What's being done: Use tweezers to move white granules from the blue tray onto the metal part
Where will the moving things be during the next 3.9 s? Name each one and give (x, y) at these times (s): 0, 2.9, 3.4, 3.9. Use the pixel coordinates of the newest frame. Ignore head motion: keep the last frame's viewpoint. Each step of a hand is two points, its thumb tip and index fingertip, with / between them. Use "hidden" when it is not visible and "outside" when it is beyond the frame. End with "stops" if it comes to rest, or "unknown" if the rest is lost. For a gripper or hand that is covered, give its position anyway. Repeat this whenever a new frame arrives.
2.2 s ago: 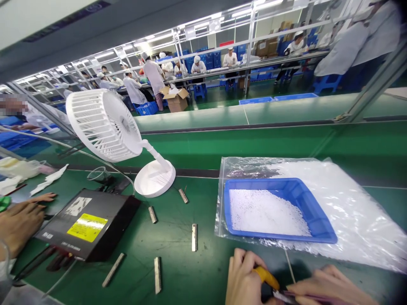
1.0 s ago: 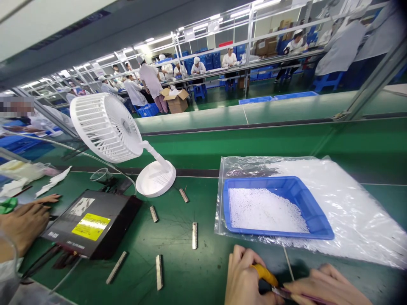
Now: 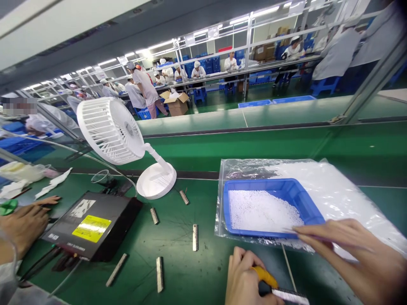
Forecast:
slim metal bar: (290, 297) (280, 295) (278, 294) (290, 298)

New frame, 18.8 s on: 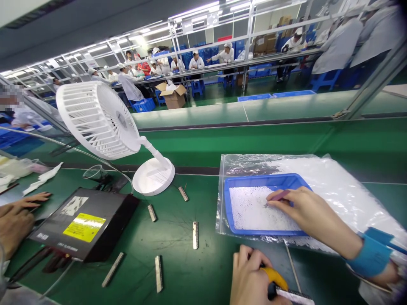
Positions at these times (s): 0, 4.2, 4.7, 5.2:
pink tweezers: (279, 197) hidden hidden (289, 194)
slim metal bar: (294, 297) (294, 297) (291, 293) (283, 290)
left hand: outside/(290, 289) outside/(289, 287) (292, 302)/(287, 285) (284, 301)/(279, 281)

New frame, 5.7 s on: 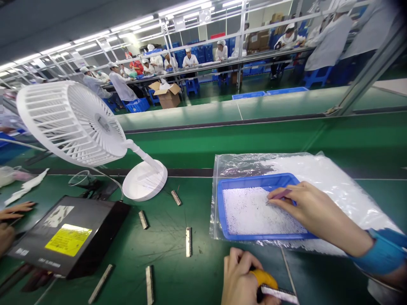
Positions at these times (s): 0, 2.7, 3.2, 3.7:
left hand: outside/(277, 286) outside/(272, 290) outside/(274, 291) (276, 303)/(272, 285)

